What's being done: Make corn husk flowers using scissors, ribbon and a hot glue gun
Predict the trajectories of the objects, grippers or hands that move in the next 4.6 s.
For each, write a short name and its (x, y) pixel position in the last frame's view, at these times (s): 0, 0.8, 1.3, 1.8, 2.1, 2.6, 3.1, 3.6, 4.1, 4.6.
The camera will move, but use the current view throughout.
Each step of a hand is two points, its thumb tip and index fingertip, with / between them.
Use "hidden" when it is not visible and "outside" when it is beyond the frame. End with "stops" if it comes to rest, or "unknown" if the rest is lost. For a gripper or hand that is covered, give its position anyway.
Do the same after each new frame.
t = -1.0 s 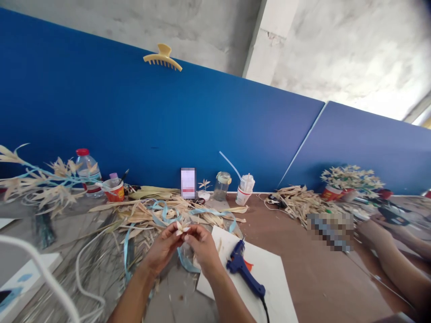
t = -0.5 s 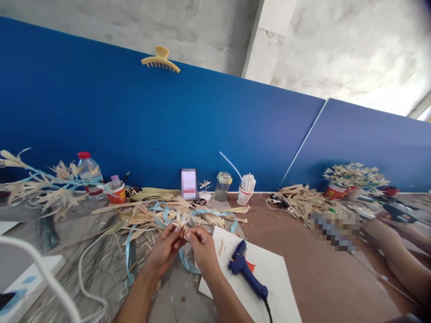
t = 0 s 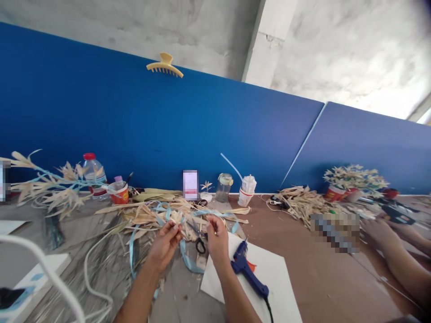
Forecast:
small corn husk flower: (177, 219) (178, 220) (177, 219) (174, 219) (176, 218) (183, 223) (186, 227) (187, 228) (190, 230) (191, 232)
black-handled scissors: (198, 240) (198, 240) (196, 235) (200, 234) (204, 234) (221, 245) (224, 248) stops
left hand: (181, 226)/(175, 226) (181, 226)/(180, 225) (179, 225)/(180, 226) (175, 224)/(175, 225) (178, 223)/(178, 226) (183, 227)/(185, 225) (185, 227)/(188, 228) (187, 229)/(189, 230) (187, 231)/(190, 232) (189, 233)/(191, 234)
right hand: (209, 223)/(208, 219) (208, 239)/(207, 235) (206, 248)/(203, 233) unknown

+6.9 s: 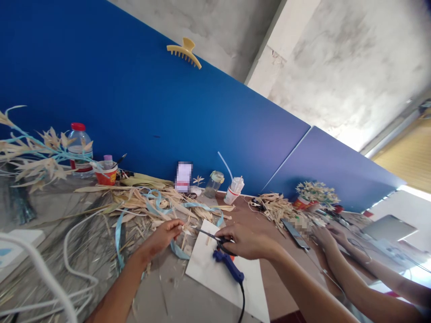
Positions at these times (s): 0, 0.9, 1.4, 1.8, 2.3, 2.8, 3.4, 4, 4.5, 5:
small corn husk flower: (186, 228) (186, 229) (187, 232) (188, 234) (188, 238) (177, 216) (171, 208) stops
black-handled scissors: (216, 238) (217, 239) (217, 240) (224, 236) (228, 233) (206, 216) (199, 212) (197, 216) (194, 220) (204, 217)
left hand: (184, 227)/(183, 232) (185, 228)/(184, 232) (186, 231)/(186, 233) (189, 235)/(185, 238) (188, 239)/(180, 244) (180, 220)/(177, 223) (177, 212)/(175, 214) (179, 216)/(179, 214) (180, 214)/(178, 218) (173, 215)/(174, 221)
right hand: (228, 245)/(220, 250) (228, 247)/(218, 252) (231, 246)/(220, 254) (237, 243)/(221, 240) (237, 239)/(222, 231) (207, 217)/(201, 216) (198, 212)/(194, 211) (196, 216)/(191, 215) (192, 222)/(187, 218) (200, 225)/(196, 218)

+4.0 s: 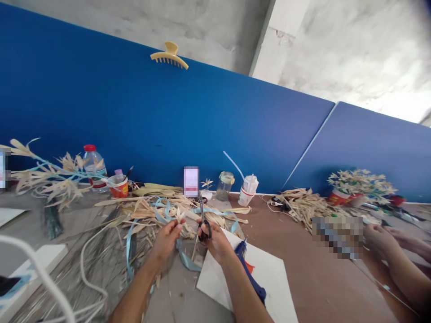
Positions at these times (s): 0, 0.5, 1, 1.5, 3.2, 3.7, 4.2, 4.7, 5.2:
small corn husk flower: (180, 217) (180, 217) (178, 219) (186, 230) (196, 240) (200, 244) (202, 252) (203, 256) (203, 258)
black-handled scissors: (203, 223) (200, 228) (208, 226) (231, 244) hidden (242, 247) (242, 252) (236, 256) (235, 256)
left hand: (185, 225)/(186, 222) (184, 222)/(185, 226) (178, 224)/(180, 230) (182, 228)/(190, 228) (194, 238)/(201, 242) (196, 243)/(200, 252) (198, 251)/(203, 258) (199, 254)/(202, 262) (199, 255)/(202, 264)
right hand: (202, 224)/(198, 223) (196, 232)/(194, 226) (203, 236)/(200, 227) (230, 254)/(220, 246) unknown

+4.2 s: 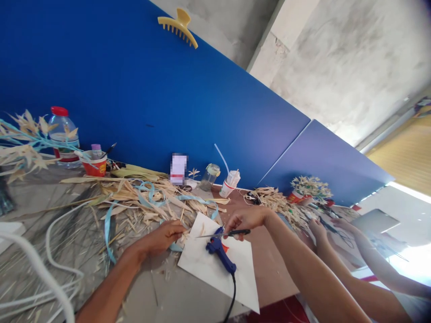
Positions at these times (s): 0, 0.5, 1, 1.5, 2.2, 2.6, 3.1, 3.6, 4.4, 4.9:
small corn husk flower: (185, 235) (186, 238) (185, 240) (186, 241) (186, 240) (186, 241) (185, 238) (184, 232) (175, 216) (178, 219)
black-handled scissors: (224, 234) (219, 238) (217, 237) (215, 237) (215, 237) (215, 238) (237, 223) (220, 209) (212, 233) (216, 239)
left hand: (182, 234)/(185, 240) (182, 236)/(184, 244) (183, 238)/(184, 246) (184, 239)/(183, 248) (183, 240)/(183, 247) (183, 240)/(183, 248) (182, 237)/(182, 245) (183, 234)/(184, 240) (177, 215)/(175, 214) (176, 218)/(178, 217)
right hand: (233, 242)/(224, 241) (228, 243)/(221, 244) (228, 243)/(219, 242) (225, 242)/(219, 243) (224, 243)/(219, 243) (225, 244)/(219, 243) (237, 229)/(229, 232) (217, 214)/(211, 212) (211, 240)/(204, 234) (226, 250)/(214, 250)

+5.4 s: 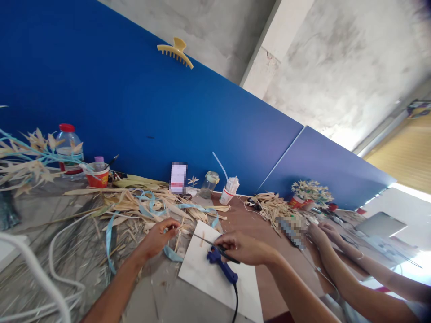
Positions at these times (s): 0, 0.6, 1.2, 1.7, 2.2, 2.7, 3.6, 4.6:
small corn husk flower: (181, 229) (180, 229) (183, 236) (185, 238) (185, 238) (186, 239) (178, 227) (178, 227)
black-handled scissors: (217, 248) (217, 248) (219, 249) (216, 250) (216, 250) (216, 251) (221, 247) (207, 252)
left hand: (178, 230)/(180, 229) (178, 228)/(179, 228) (182, 235)/(182, 237) (183, 238)/(184, 239) (182, 239)/(183, 240) (182, 240)/(184, 241) (178, 227)/(174, 227) (175, 228)/(175, 228)
right hand: (227, 256)/(215, 258) (226, 256)/(214, 256) (223, 257)/(216, 259) (222, 261)/(213, 260) (222, 258)/(213, 261) (223, 257)/(214, 262) (218, 257)/(213, 254) (201, 257)/(201, 262)

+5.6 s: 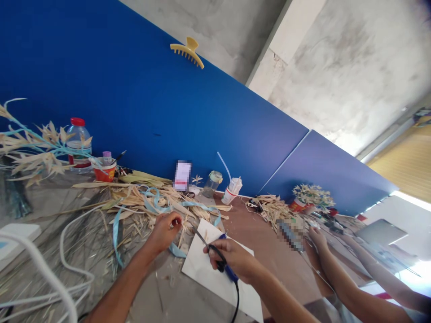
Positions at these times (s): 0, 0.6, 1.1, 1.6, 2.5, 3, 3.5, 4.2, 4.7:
small corn husk flower: (182, 224) (183, 225) (184, 225) (179, 218) (171, 206) (157, 200) (154, 197) (154, 197) (176, 209)
black-handled scissors: (210, 249) (210, 248) (211, 248) (223, 223) (232, 224) (232, 225) stops
light blue ribbon strip: (175, 250) (175, 250) (175, 250) (175, 250) (175, 250) (175, 250) (175, 250) (168, 229) (197, 224)
left hand: (179, 224)/(181, 225) (179, 225)/(182, 226) (179, 225)/(182, 226) (180, 219)/(177, 219) (174, 211)/(173, 212) (161, 206)/(158, 206) (158, 203)/(153, 205) (158, 202)/(155, 206) (177, 213)/(174, 214)
right hand: (206, 252)/(204, 256) (206, 251)/(205, 257) (207, 254)/(206, 258) (225, 230)/(221, 226) (234, 229)/(232, 228) (235, 230)/(233, 228) (229, 214)/(224, 211) (167, 239)/(169, 236) (185, 213)/(184, 219)

